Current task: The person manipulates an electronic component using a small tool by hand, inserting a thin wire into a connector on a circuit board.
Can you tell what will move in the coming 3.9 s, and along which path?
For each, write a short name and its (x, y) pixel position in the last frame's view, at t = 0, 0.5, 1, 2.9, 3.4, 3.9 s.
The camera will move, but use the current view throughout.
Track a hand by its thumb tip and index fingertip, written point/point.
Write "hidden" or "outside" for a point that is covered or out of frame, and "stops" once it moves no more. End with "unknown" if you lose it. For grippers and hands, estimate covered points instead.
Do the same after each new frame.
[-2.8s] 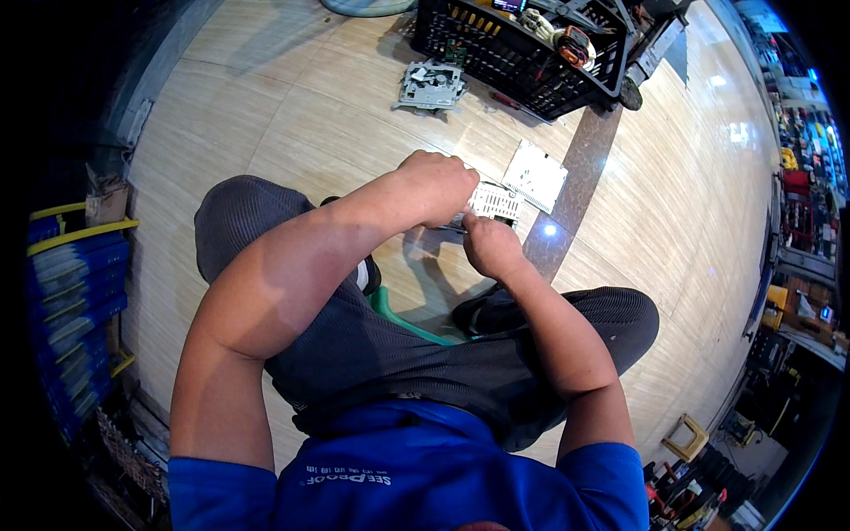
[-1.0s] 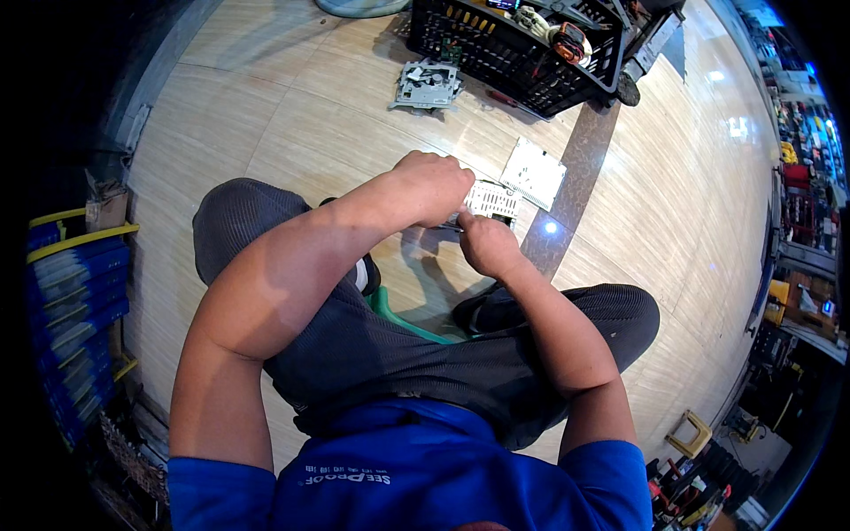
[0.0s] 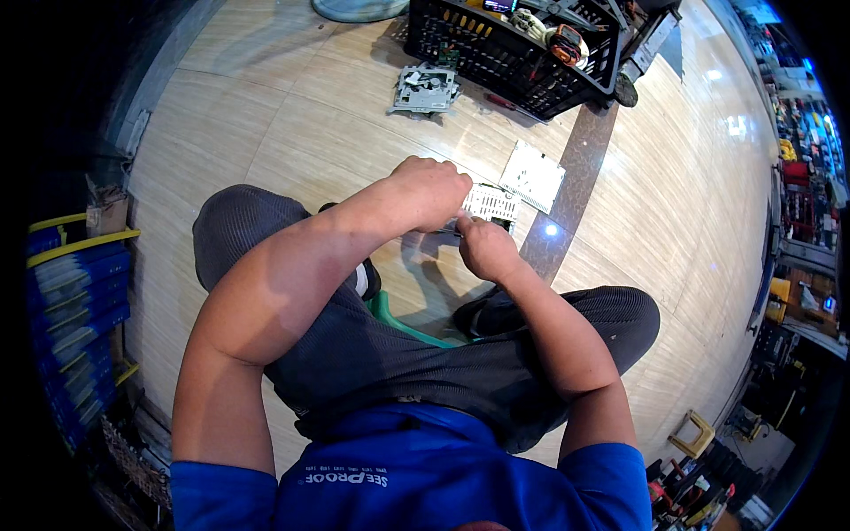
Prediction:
right hand: (468, 238)/(466, 232) (467, 239)/(466, 233) (467, 239)/(466, 233) (467, 240)/(467, 233) (468, 239)/(467, 233) (559, 183)/(558, 172)

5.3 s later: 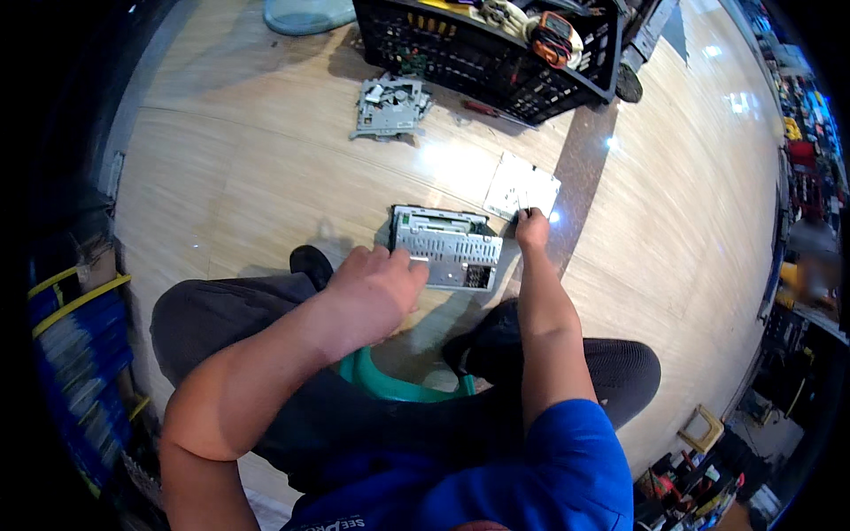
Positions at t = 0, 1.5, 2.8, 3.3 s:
small thin screwdriver: (519, 214) (491, 213) (493, 225) (482, 232)
left hand: (404, 305)/(407, 278) (467, 217)/(470, 218) (465, 226)/(463, 244) (460, 217)/(460, 233)
right hand: (521, 211)/(526, 213) (474, 236)/(476, 236) (469, 244)/(474, 241) (472, 244)/(476, 231)

